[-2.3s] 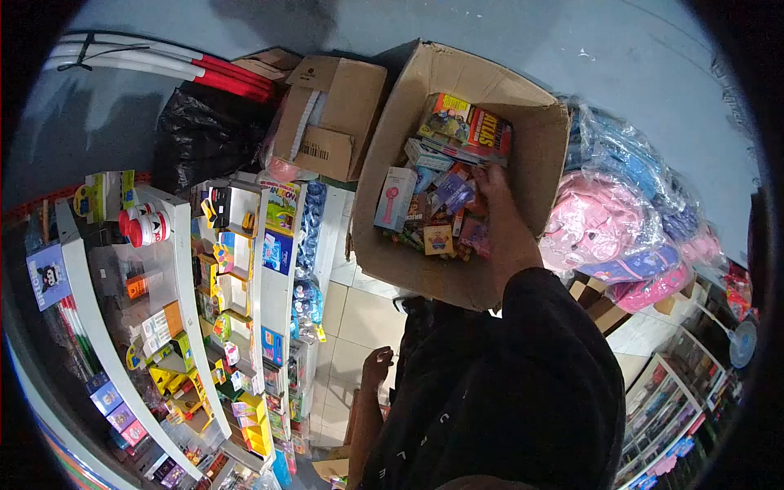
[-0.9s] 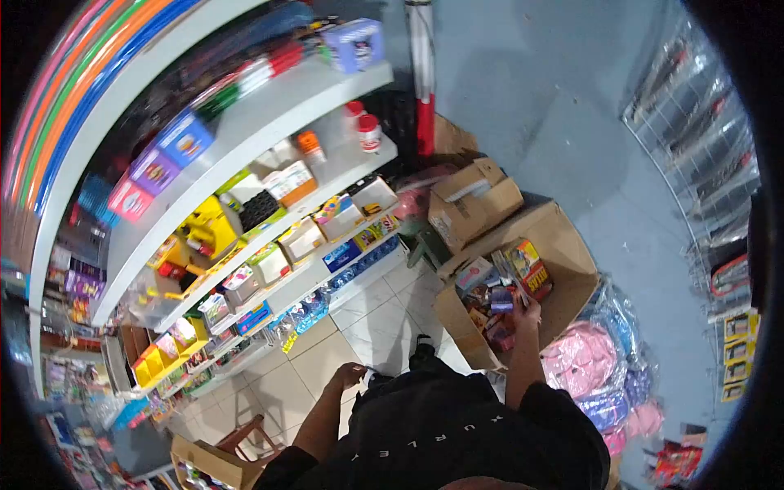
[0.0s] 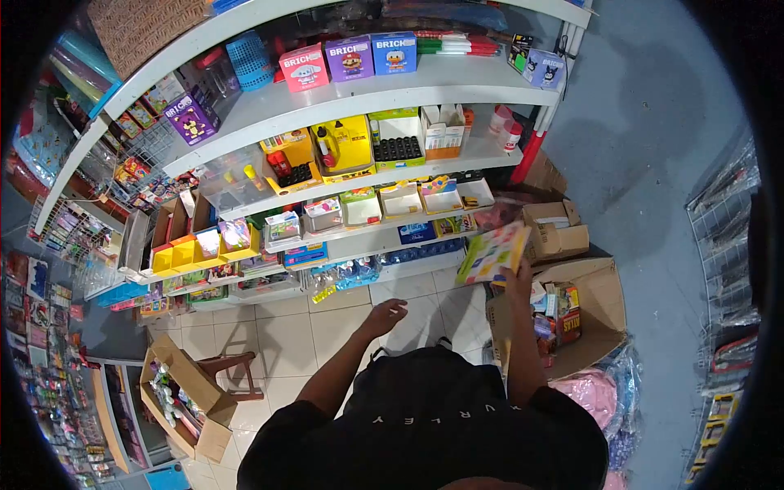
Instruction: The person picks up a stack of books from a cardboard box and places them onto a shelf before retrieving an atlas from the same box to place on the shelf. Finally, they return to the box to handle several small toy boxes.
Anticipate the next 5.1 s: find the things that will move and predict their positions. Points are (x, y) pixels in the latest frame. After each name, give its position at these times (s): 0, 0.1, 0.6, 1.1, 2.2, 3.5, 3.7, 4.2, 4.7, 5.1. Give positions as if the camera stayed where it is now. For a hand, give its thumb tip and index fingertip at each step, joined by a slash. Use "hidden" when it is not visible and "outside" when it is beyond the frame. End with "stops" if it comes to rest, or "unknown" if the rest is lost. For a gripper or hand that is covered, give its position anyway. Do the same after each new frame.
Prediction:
green Matematika notebook: (494, 254) (471, 256) (421, 305) (408, 278) (431, 250) (371, 255) (368, 249) (360, 247) (347, 248) (345, 249)
green Matematika notebook: hidden hidden hidden hidden (390, 263) (392, 360) (390, 362) stops
blue and yellow Daily Notes notebook: hidden hidden hidden hidden (366, 246) (366, 366) (364, 365) (362, 366) stops
left hand: (406, 312)/(404, 305) (401, 305)/(397, 291) (401, 308)/(402, 299) (384, 277)/(389, 269) (383, 253)/(390, 246) (378, 364)/(381, 367) (377, 366)/(381, 369) (374, 367)/(378, 371) stops
right hand: (502, 268)/(507, 257) (488, 273)/(489, 262) (444, 291)/(436, 272) (429, 293)/(433, 271) (451, 258)/(451, 249) (381, 260)/(382, 255) (374, 248)/(378, 242) (364, 264)/(353, 248) (351, 261)/(341, 246) unknown

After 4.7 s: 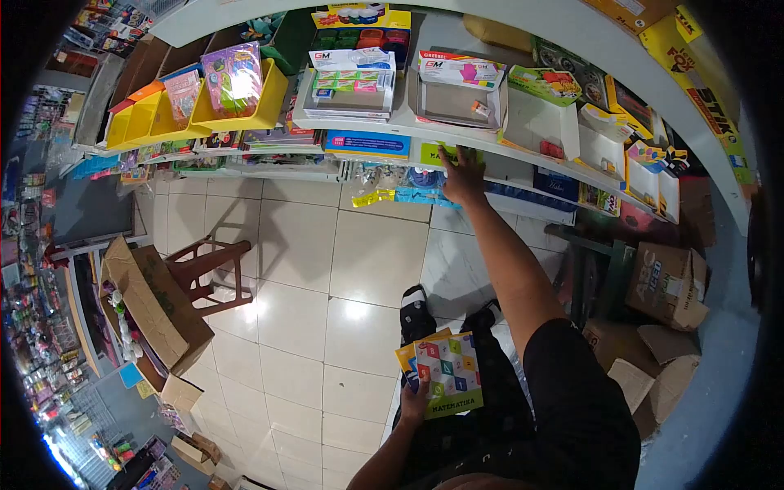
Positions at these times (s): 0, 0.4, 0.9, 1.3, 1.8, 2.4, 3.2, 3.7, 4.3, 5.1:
green Matematika notebook: (448, 374) (448, 374) (448, 373) (454, 374) (472, 377) (480, 373) (466, 372) (465, 371) (464, 370) (458, 318)
blue and yellow Daily Notes notebook: (408, 361) (406, 361) (406, 361) (411, 361) (427, 362) (434, 361) (422, 359) (421, 359) (420, 357) (413, 306)
dark blue Halus notebook: (555, 184) (555, 184) (555, 184) (555, 184) (554, 186) (531, 178) (499, 169) (492, 170) (499, 169) (499, 166)
left hand: (428, 377)/(428, 376) (427, 377)/(429, 376) (426, 377)/(428, 377) (431, 377)/(431, 376) (445, 377)/(445, 376) (453, 375)/(451, 374) (441, 376)/(441, 374) (442, 376)/(440, 375) (440, 373)/(439, 372) (431, 320)/(432, 318)

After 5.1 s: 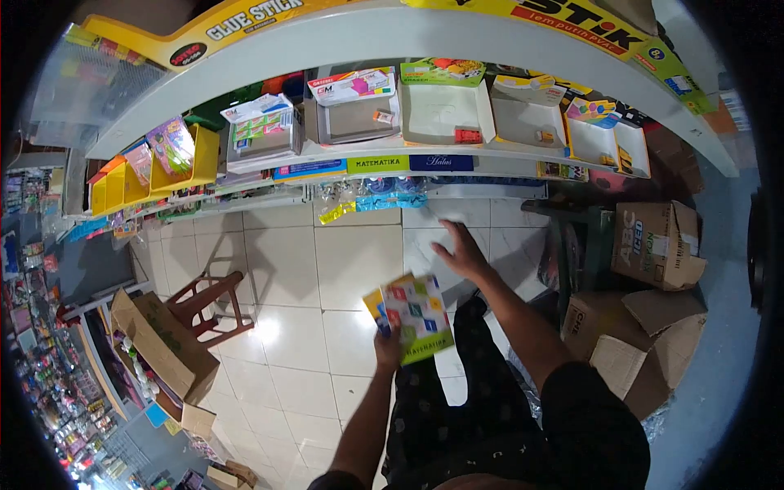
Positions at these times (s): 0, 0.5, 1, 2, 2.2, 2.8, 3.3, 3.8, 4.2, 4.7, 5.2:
green Matematika notebook: (418, 317) (438, 276) (428, 242) (371, 164) stops
blue and yellow Daily Notes notebook: (379, 311) (397, 271) (355, 289) (336, 311) (335, 311) (336, 310) (374, 314) (386, 214) (379, 163) (362, 166) (408, 158)
left hand: (397, 322)/(399, 319) (416, 280)/(416, 277) (339, 297)/(347, 292) (325, 317)/(333, 315) (324, 318)/(331, 316) (326, 316)/(332, 313) (362, 318)/(368, 317) (367, 323)/(371, 316) (362, 332)/(367, 325) stops
right hand: (434, 247)/(442, 219) (457, 298)/(459, 290) (456, 259)/(457, 251) (380, 196)/(365, 173) (378, 194)/(362, 168) (376, 194)/(362, 166) (397, 325)/(397, 315) (406, 229)/(411, 221) (396, 172)/(411, 149) (377, 192)/(360, 169) (396, 158)/(381, 146)

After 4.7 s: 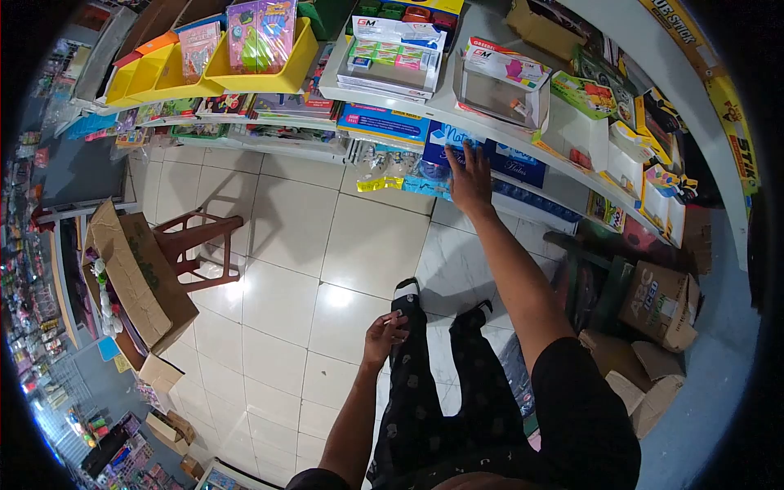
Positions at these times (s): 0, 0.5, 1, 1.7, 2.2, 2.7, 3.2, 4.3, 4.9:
blue and yellow Daily Notes notebook: (453, 145) (509, 155) (514, 163) (516, 169) (512, 168) (514, 169) (519, 161) stops
left hand: (394, 318)/(397, 313) (397, 318)/(399, 313) (420, 321)/(419, 316) (490, 193)/(488, 175) (495, 169)/(491, 154) (493, 166)/(490, 157) (494, 199)/(487, 169) (421, 348)/(411, 338) (465, 357)/(460, 345)
right hand: (454, 176)/(448, 147) (493, 150)/(485, 132) (531, 173)/(528, 156) (528, 186)/(541, 168) (532, 187)/(540, 170) (533, 187)/(543, 172) (530, 224)/(552, 201) (603, 397)/(608, 380) (631, 434)/(632, 428)

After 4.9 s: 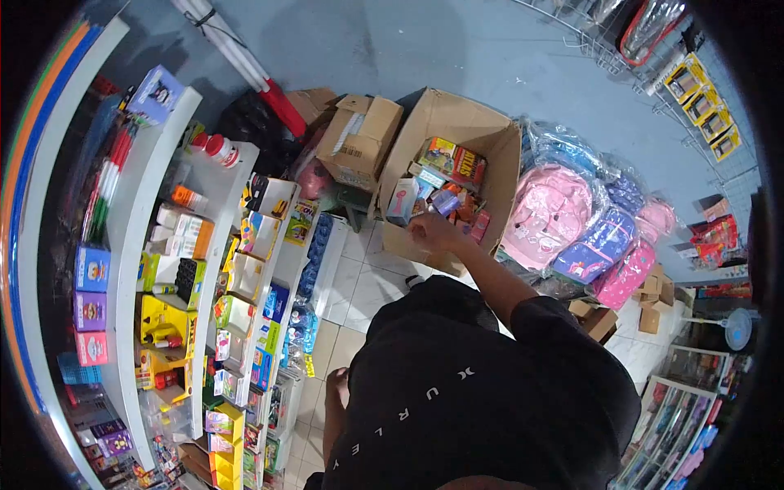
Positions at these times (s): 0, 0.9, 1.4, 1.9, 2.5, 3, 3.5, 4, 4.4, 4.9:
red and yellow atlas: (453, 162) (453, 162) (453, 162) (453, 162) (453, 162) (452, 159) (454, 156) (462, 150) (467, 141) (466, 139)
left hand: (350, 372)/(348, 370) (382, 338)/(377, 340) (390, 345)/(386, 347) (392, 344)/(387, 345) (393, 338)/(388, 339) (396, 348)/(391, 350) stops
right hand: (412, 238)/(412, 233) (452, 172)/(449, 174) (457, 172)/(453, 171) (462, 181)/(460, 183) (459, 178)/(457, 177) (459, 178)/(457, 176) (457, 163)/(454, 174) (465, 149)/(462, 161) (467, 144)/(461, 149) (467, 145)/(462, 146)

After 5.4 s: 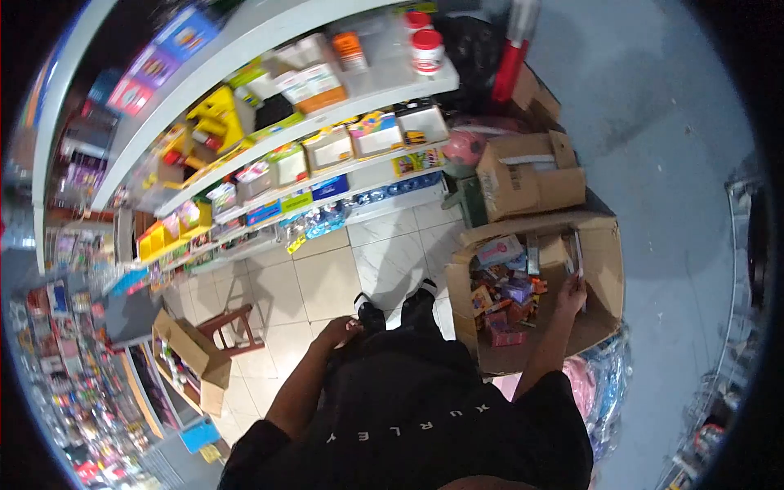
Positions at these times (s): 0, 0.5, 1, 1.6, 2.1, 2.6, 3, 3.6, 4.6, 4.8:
red and yellow atlas: (578, 254) (544, 283) (544, 283) (544, 283) (544, 283) hidden hidden hidden hidden hidden
blue Matematika notebook: (571, 256) (512, 267) (344, 285) (301, 293) (303, 295) (332, 306) (317, 241) (293, 210) (288, 204) (287, 204)
blue Matematika notebook: hidden hidden hidden (272, 303) (281, 307) (316, 317) (295, 288) (299, 289) (301, 297) (300, 296)
left hand: (361, 329)/(355, 327) (356, 303)/(357, 297) (305, 291)/(310, 274) (266, 295)/(277, 287) (281, 304)/(287, 294) (307, 310)/(317, 311) (285, 290)/(293, 290) (288, 293)/(298, 292) (290, 301)/(299, 300) (289, 299)/(298, 298)
right hand: (582, 279)/(579, 272) (510, 274)/(514, 267) (372, 279)/(364, 260) (317, 290)/(318, 276) (315, 293)/(320, 274) (349, 317)/(352, 307) (327, 246)/(331, 241) (307, 218)/(303, 202) (292, 209)/(284, 202) (292, 208)/(283, 202)

